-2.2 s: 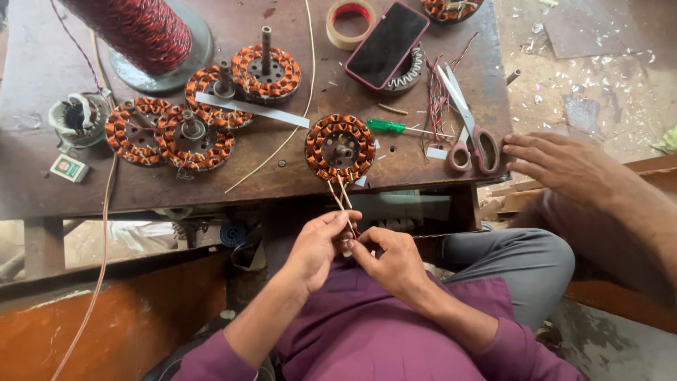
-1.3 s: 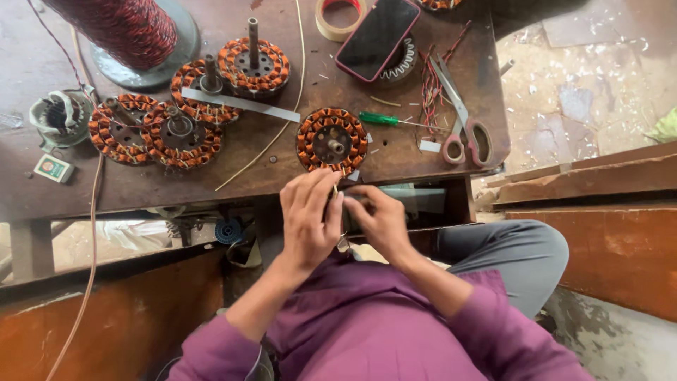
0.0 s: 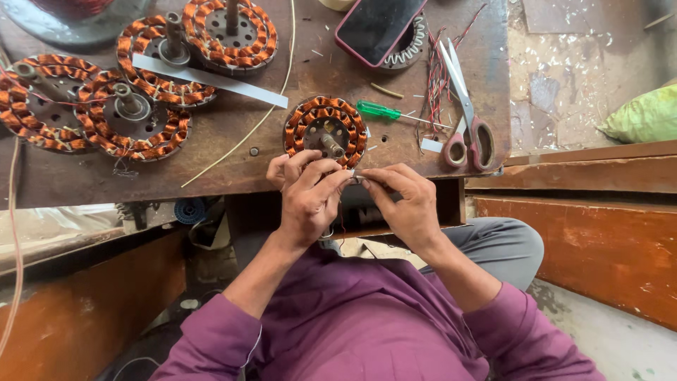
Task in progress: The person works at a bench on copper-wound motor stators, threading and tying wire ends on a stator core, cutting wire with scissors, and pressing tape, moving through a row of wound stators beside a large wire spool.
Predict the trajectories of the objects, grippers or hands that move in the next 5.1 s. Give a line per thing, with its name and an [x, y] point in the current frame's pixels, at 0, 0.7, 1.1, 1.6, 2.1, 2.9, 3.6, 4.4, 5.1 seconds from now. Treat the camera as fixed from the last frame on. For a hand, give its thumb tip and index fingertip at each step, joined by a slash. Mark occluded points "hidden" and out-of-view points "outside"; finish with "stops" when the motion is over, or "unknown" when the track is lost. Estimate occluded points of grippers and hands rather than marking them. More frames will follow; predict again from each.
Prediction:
copper-wound stator with sleeved leads: [325, 133] [324, 131] [325, 131] [324, 132] [324, 132] [326, 132] [325, 131] [324, 134] [336, 150]
left hand: [347, 181]/[349, 173] [343, 177]/[346, 172] [345, 177]/[346, 171] [336, 184]/[346, 169] [337, 180]/[345, 168] [336, 182]/[344, 170] [335, 185]/[342, 171] [340, 190]/[341, 169] [460, 221]/[456, 181]
right hand: [366, 183]/[365, 171] [361, 183]/[358, 169] [369, 186]/[372, 177] [365, 191]/[367, 172] [359, 183]/[358, 173] [353, 183]/[352, 171] [356, 181]/[357, 173] [364, 175]/[363, 177] [468, 156]/[490, 127]

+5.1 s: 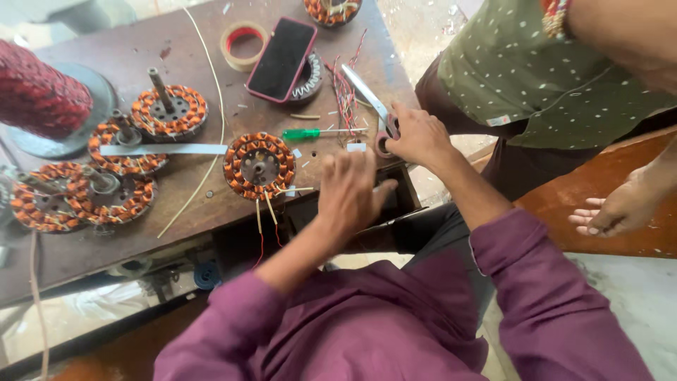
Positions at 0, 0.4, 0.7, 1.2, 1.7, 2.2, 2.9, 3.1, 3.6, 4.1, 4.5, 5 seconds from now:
red-handled scissors: [383, 114] [404, 149] [381, 193] [374, 183] [377, 187] [390, 142] [386, 125] stops
small white insulation paper piece: [357, 147] [351, 146] [347, 144] [356, 138] [354, 141] [320, 176] [296, 178] [290, 179] [275, 180] [263, 185] hidden hidden
left hand: [387, 193]/[368, 160] [360, 171]/[363, 156] [347, 139]/[348, 127] [358, 138]/[359, 126] [358, 146]/[361, 133] [308, 173]/[309, 165] [236, 192]/[226, 178] [243, 191]/[239, 186] [266, 178]/[263, 172] [251, 183]/[251, 175] [261, 198]/[256, 186] [249, 195]/[254, 181]
right hand: [382, 139]/[393, 110] [406, 172]/[395, 151] [370, 234]/[373, 188] [363, 225]/[369, 168] [365, 226]/[377, 171] [389, 178]/[397, 138] [295, 196]/[295, 195] [308, 178]/[299, 185] [285, 179]/[280, 166] [281, 192]/[268, 181] [282, 190]/[267, 183] [270, 184]/[264, 174]

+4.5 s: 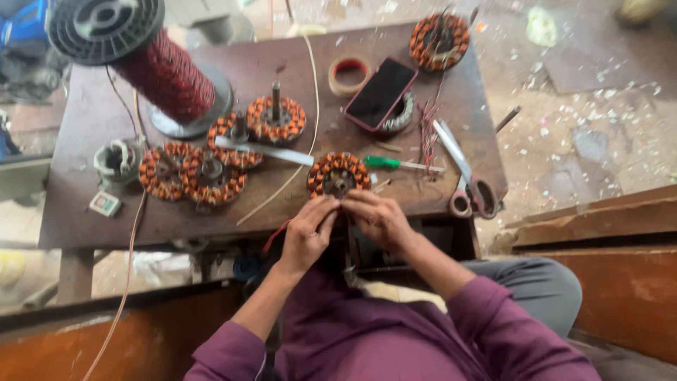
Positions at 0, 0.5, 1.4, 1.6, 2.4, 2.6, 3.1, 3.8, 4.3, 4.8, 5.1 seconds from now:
left hand: [335, 217]/[335, 205] [323, 211]/[331, 200] [326, 213]/[333, 203] [327, 213]/[333, 204] [323, 224]/[328, 180] [330, 218]/[332, 178] [329, 214]/[327, 178] [334, 212]/[337, 203] [330, 211]/[332, 203] stops
right hand: [354, 214]/[344, 205] [347, 207]/[345, 196] [357, 202]/[350, 195] [355, 202]/[349, 194] [345, 209]/[342, 196] [346, 212]/[345, 198] [347, 213]/[347, 197] [347, 209]/[348, 197] [354, 230]/[343, 213] [344, 218]/[344, 208] [344, 216]/[343, 204]

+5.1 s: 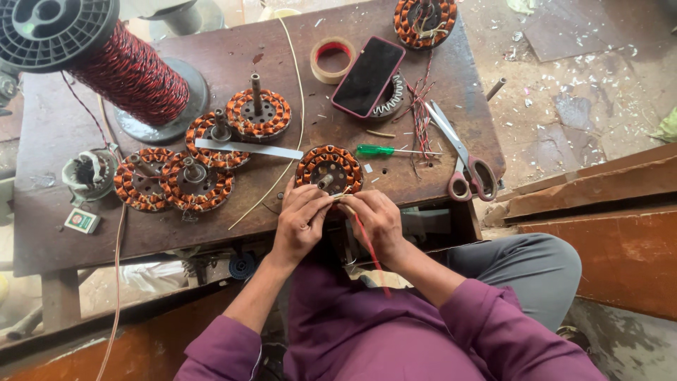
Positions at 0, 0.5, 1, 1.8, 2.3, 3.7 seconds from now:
wooden drawer: [416, 230] [416, 230] [416, 230] [416, 230] [407, 244] [418, 255]
left hand: [329, 206]/[330, 198] [328, 212]/[328, 206] [312, 251]/[320, 246] [331, 208]/[332, 201] stops
right hand: [345, 210]/[343, 198] [348, 207]/[347, 179] [349, 204]/[344, 189] [355, 217]/[357, 194] [399, 283]/[412, 286] [398, 286]/[391, 291]

